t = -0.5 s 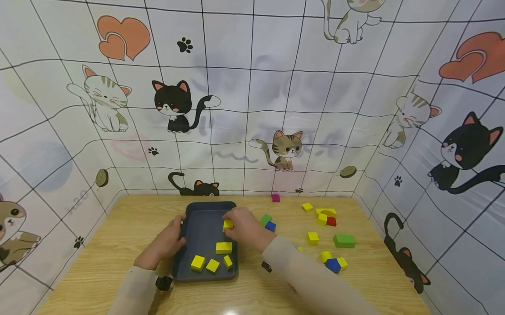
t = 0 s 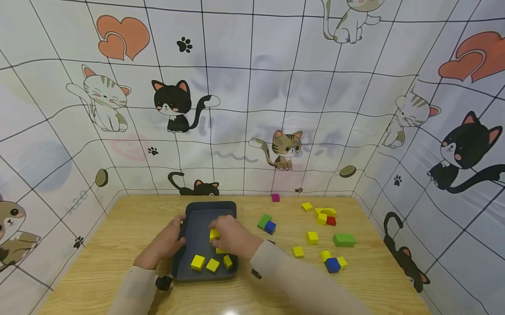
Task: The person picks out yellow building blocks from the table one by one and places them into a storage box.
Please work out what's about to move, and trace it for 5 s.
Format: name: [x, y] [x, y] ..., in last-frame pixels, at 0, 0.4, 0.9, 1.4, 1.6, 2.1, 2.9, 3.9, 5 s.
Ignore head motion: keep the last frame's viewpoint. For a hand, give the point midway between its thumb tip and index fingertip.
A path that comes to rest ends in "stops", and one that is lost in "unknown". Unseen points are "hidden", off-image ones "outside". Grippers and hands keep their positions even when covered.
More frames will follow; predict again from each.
yellow cube block: [214, 234] [206, 244] [206, 247] stops
right hand: [213, 236] [206, 246] [206, 248] [214, 239] [220, 235] [246, 223] [306, 207] [323, 214] [318, 216]

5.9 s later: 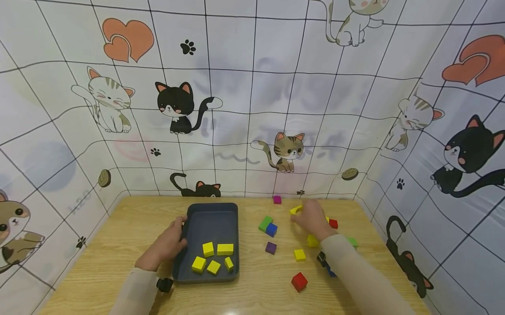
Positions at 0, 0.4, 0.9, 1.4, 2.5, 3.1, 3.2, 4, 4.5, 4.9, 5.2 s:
yellow arch block: [297, 210] [278, 211] [257, 214] [234, 223] [188, 256] [189, 262] stops
right hand: [300, 214] [281, 214] [259, 214] [238, 222] [190, 256] [188, 261] [189, 260] [221, 244] [258, 224] [286, 211] [301, 208]

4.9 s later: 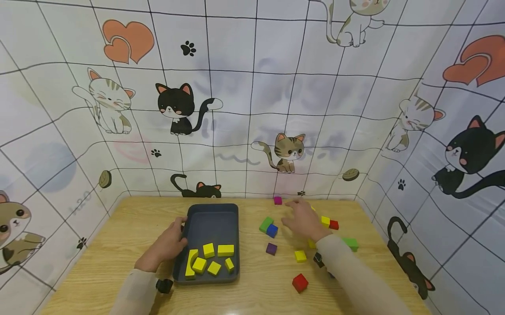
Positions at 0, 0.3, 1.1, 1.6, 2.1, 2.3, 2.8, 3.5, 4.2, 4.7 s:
flat yellow block: [313, 209] [313, 209] [307, 211] [307, 211] [301, 209] [296, 210] [275, 213] [242, 226] [231, 233] [229, 239]
right hand: [287, 212] [302, 209] [308, 214] [308, 214] [301, 212] [296, 212] [274, 216] [241, 230] [230, 237] [232, 237]

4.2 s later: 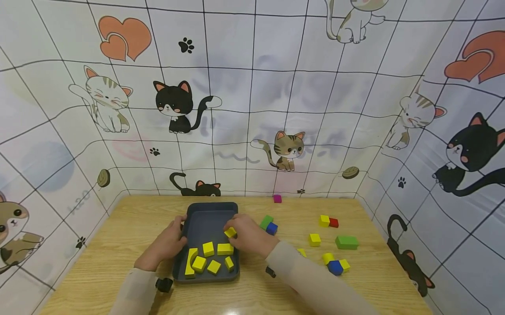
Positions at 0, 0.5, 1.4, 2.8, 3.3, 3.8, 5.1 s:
yellow cube block: [315, 240] [315, 240] hidden [314, 237] [314, 238] [312, 237] [264, 226]
right hand: [229, 236] [232, 236] [281, 230] [313, 238] [313, 238] [312, 238] [262, 227]

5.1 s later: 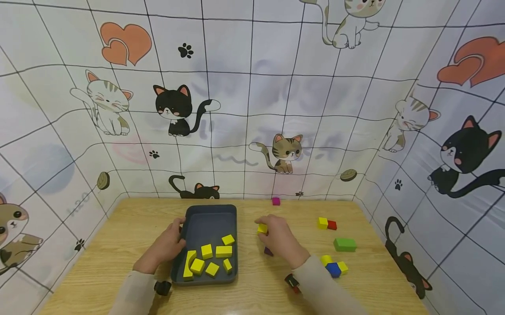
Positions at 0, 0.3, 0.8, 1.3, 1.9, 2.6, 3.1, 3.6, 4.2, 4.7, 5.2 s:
yellow cube block: [262, 228] [247, 228] [224, 231] [213, 235] stops
right hand: [260, 229] [245, 228] [223, 232] [214, 235] [216, 235] [248, 222] [280, 216] [310, 216] [323, 221] stops

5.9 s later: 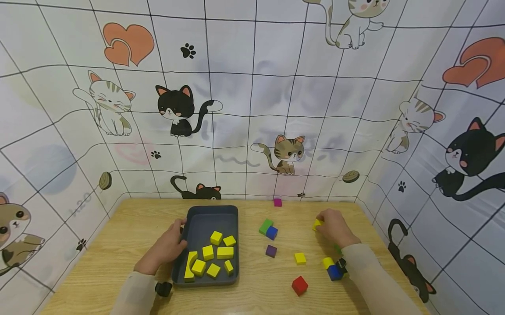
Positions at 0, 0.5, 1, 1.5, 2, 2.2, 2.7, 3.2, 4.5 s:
yellow cube block: [317, 225] [309, 223] [296, 219] [277, 216] [258, 219] [251, 219] [233, 221] [227, 225] [229, 229]
right hand: [320, 223] [312, 222] [297, 219] [278, 217] [257, 218] [250, 220] [233, 221] [228, 224] [247, 228]

